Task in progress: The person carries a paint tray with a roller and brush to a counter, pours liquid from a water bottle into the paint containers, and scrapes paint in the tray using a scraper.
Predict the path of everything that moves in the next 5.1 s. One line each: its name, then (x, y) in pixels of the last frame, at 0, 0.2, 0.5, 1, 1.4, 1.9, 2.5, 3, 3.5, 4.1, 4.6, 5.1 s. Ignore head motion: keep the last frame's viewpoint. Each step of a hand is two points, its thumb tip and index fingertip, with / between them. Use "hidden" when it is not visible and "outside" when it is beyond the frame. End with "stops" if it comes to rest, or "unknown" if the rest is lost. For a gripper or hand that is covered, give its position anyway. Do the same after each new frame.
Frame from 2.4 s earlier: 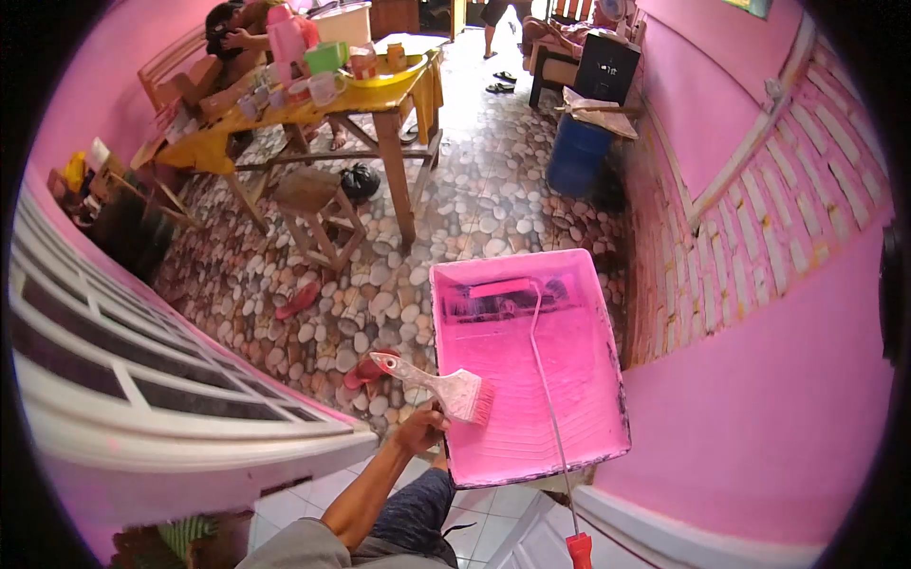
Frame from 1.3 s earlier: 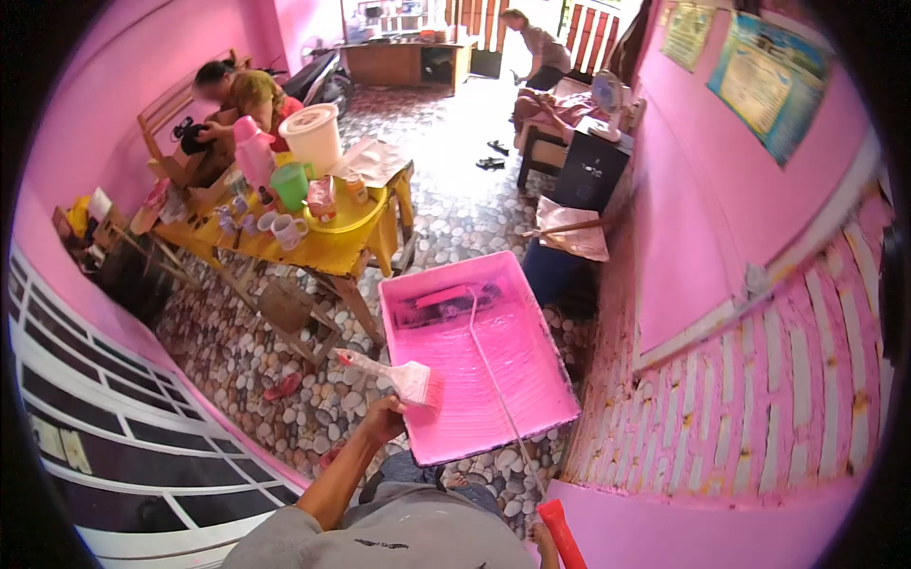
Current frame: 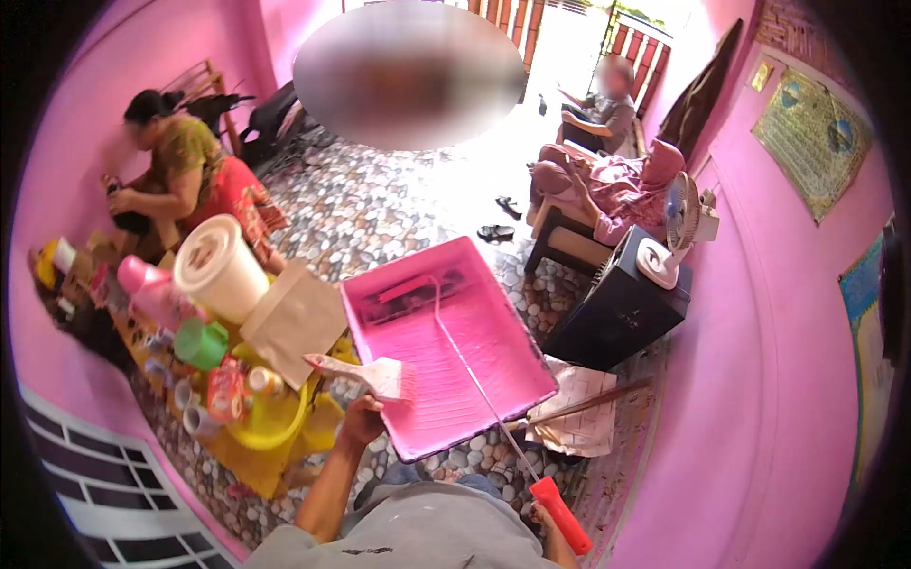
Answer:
pink paint tray: (444, 347) (437, 288) (431, 222) (429, 142) (425, 113) (422, 84) (415, 56) (405, 53) (399, 44) (378, 41) (362, 45) (356, 51)
paint roller with red handle: (487, 401) (474, 337) (465, 261) (459, 164) (451, 126) (442, 96) (432, 63) (419, 57) (410, 48) (388, 45) (371, 50) (367, 57)
wide paint-covered brush: (372, 374) (370, 312) (374, 238) (390, 154) (396, 122) (398, 87) (396, 59) (389, 57) (384, 47) (365, 43) (349, 45) (348, 52)
left hand: (372, 407)/(392, 384) (372, 341)/(392, 321) (376, 259)/(393, 246) (396, 165)/(403, 159) (399, 129)/(403, 126) (401, 91)/(405, 91) (400, 61)/(403, 62) (391, 59)/(394, 59) (386, 48)/(388, 49) (367, 44)/(368, 45) (350, 46)/(352, 48) (349, 53)/(351, 54)
right hand: (524, 505)/(524, 507) (522, 473)/(523, 476) (527, 407)/(528, 410) (531, 284)/(532, 288) (519, 231)/(521, 235) (499, 170)/(501, 173) (476, 116)/(477, 118) (459, 110)/(461, 112) (443, 91)/(445, 93) (420, 69)/(422, 71) (404, 52)/(409, 52) (409, 50)/(416, 48)

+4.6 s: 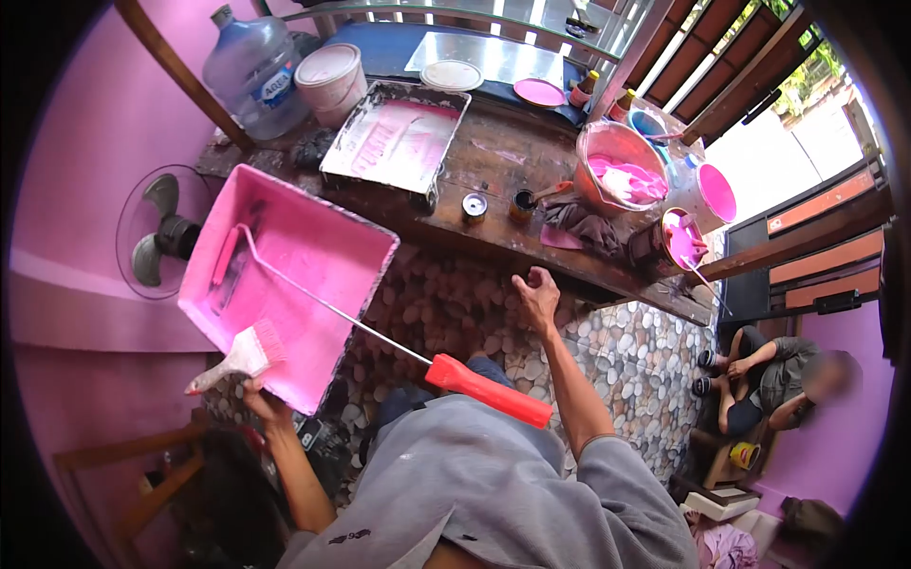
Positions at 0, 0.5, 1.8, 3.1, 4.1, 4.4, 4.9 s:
pink paint tray: (289, 284) (269, 246) (303, 188) (333, 244) (294, 219) (327, 199) (431, 193)
paint roller with red handle: (359, 324) (330, 272) (347, 227) (404, 271) (361, 265) (383, 259) (482, 271)
wide paint-covered brush: (242, 357) (242, 302) (257, 249) (300, 320) (255, 285) (275, 266) (358, 256)
small dark can with a small brush in it: (522, 206) (520, 208) (645, 352) (727, 325) stops
small can with white lid: (474, 208) (474, 208) (474, 208) (474, 208) (483, 219) (562, 285) (703, 341)
left hand: (257, 385)/(260, 350) (250, 320)/(261, 303) (261, 268)/(271, 251) (313, 341)/(316, 311) (262, 305)/(277, 287) (281, 289)/(296, 270) (367, 289)/(386, 256)
right hand: (516, 278)/(534, 271) (508, 211)/(538, 204) (636, 343)/(654, 357) (594, 310)/(603, 302) (476, 232)/(496, 210) (550, 289)/(574, 278) (693, 330)/(705, 346)

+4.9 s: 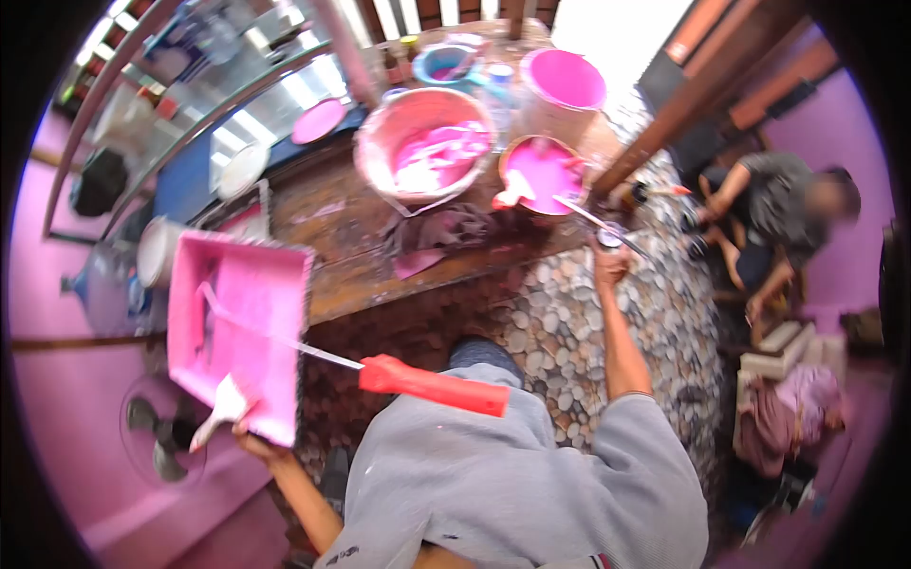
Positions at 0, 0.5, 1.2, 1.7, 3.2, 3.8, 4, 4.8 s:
pink paint tray: (239, 331) (260, 321) (258, 321) (262, 327) (306, 291) (298, 272) (301, 266) (303, 264)
paint roller with red handle: (316, 351) (339, 341) (308, 348) (317, 361) (346, 348) (337, 341) (336, 339) (343, 329)
wide paint-covered brush: (225, 407) (235, 401) (227, 394) (231, 400) (247, 324) (239, 308) (241, 300) (236, 299)
left hand: (242, 424)/(244, 392) (251, 423)/(249, 394) (239, 420)/(243, 398) (245, 425)/(247, 398) (252, 349)/(259, 338) (272, 368)/(274, 368) (272, 363)/(275, 361) (315, 448)/(312, 442)
right hand: (591, 235)/(619, 240) (573, 262)/(590, 264) (409, 421)/(410, 391) (368, 440)/(360, 411) (375, 357)/(369, 350) (356, 337)/(353, 334) (356, 335)/(354, 331) (481, 456)/(493, 461)

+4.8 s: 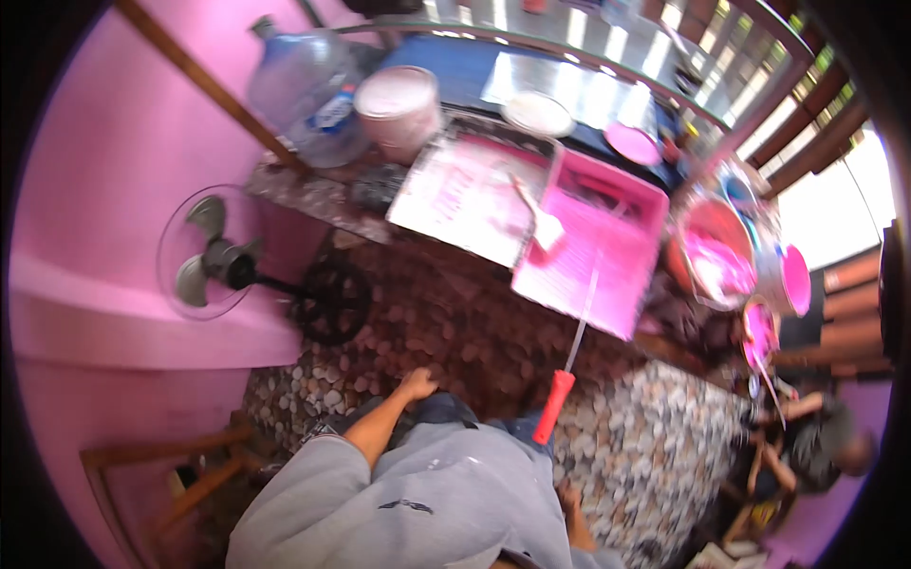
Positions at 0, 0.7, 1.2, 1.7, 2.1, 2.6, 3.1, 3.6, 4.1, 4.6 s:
paint roller with red handle: (584, 316) (584, 316) (584, 316) (587, 316) (592, 352) (587, 358) (585, 372) (586, 377) (583, 372) (581, 369)
left hand: (435, 385)/(429, 378) (399, 377)/(395, 368) (374, 327)/(377, 318) (397, 327)/(398, 319) (396, 336)/(396, 326) (413, 332)/(414, 325) (429, 320)/(425, 317) (602, 224)/(598, 219) (615, 220)/(614, 215) (612, 222)/(610, 219)
right hand: (556, 483)/(558, 493) (582, 404)/(581, 403) (586, 406)/(578, 405) (551, 392)/(561, 393) (553, 443)/(564, 439) (551, 463)/(569, 456) (545, 467)/(552, 469) (556, 477)/(563, 479) (567, 478)/(577, 477) (568, 476)/(579, 475)

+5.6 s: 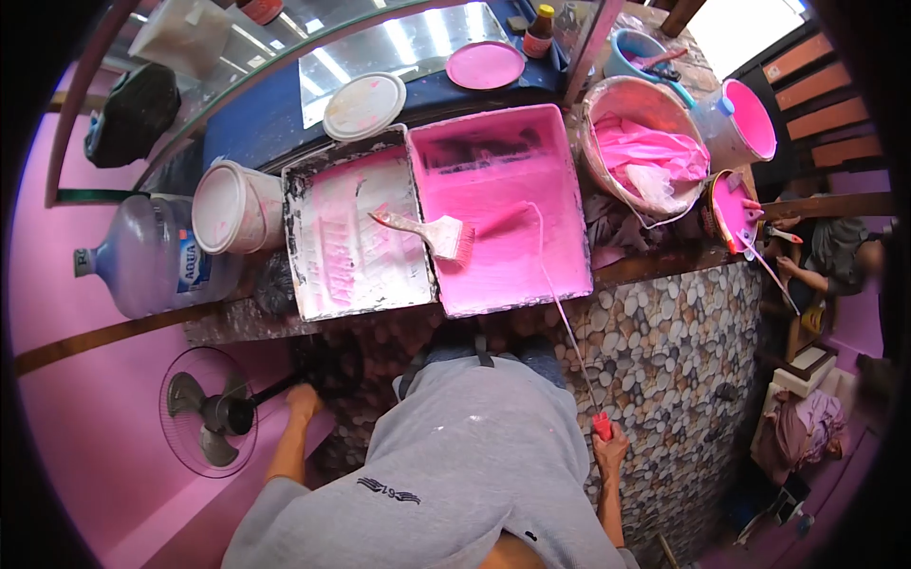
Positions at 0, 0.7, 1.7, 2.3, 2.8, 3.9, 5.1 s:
paint roller with red handle: (567, 324) (570, 327) (580, 311) (588, 311) (595, 306) stops
left hand: (316, 400)/(310, 396) (368, 361)/(362, 368) (366, 371)/(364, 380) (374, 380)/(372, 388) (376, 371)/(376, 379) (395, 388)/(392, 395) (394, 402)/(395, 406)
right hand: (598, 434)/(607, 427) (593, 440)/(602, 432) (625, 422)/(640, 411) (639, 411)/(653, 399) (649, 397)/(664, 384) (705, 203)/(695, 200) (673, 150)/(679, 157)

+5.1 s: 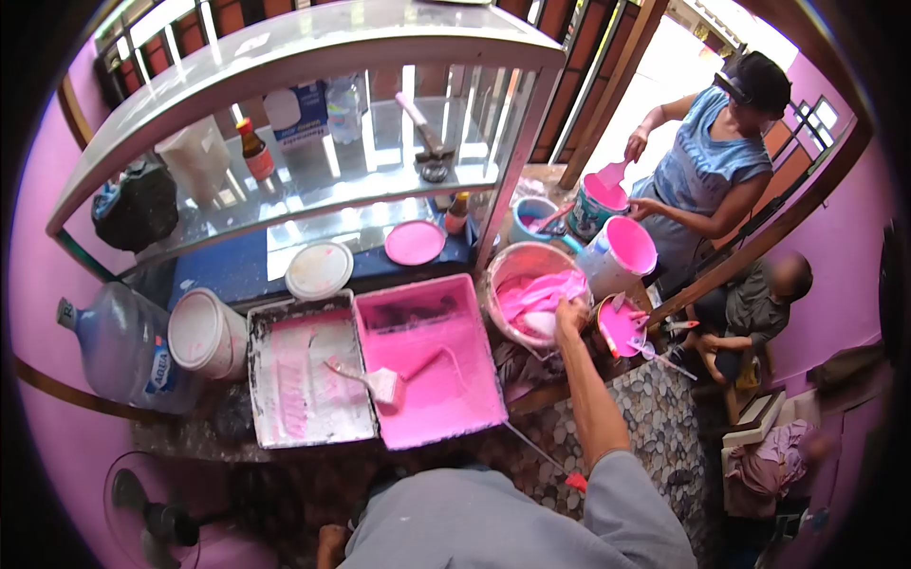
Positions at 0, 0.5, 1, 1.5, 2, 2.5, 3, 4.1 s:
plastic bag of pink paint: (542, 300) (537, 291) (552, 276) (578, 292) (531, 366) (468, 371) (435, 372) (436, 362)
left hand: (344, 528)/(345, 532) (340, 524)/(338, 523) (352, 476)/(351, 468) (519, 362)/(482, 274) (497, 408)/(532, 377) (459, 400)/(500, 407) (451, 397)/(479, 407) (471, 389)/(488, 396)
right hand: (560, 294)/(566, 298) (559, 255)/(557, 263) (587, 223)/(581, 221) (648, 222)/(637, 216) (565, 310)/(561, 317) (457, 282)/(461, 290) (419, 289)/(419, 295) (416, 288)/(423, 297)

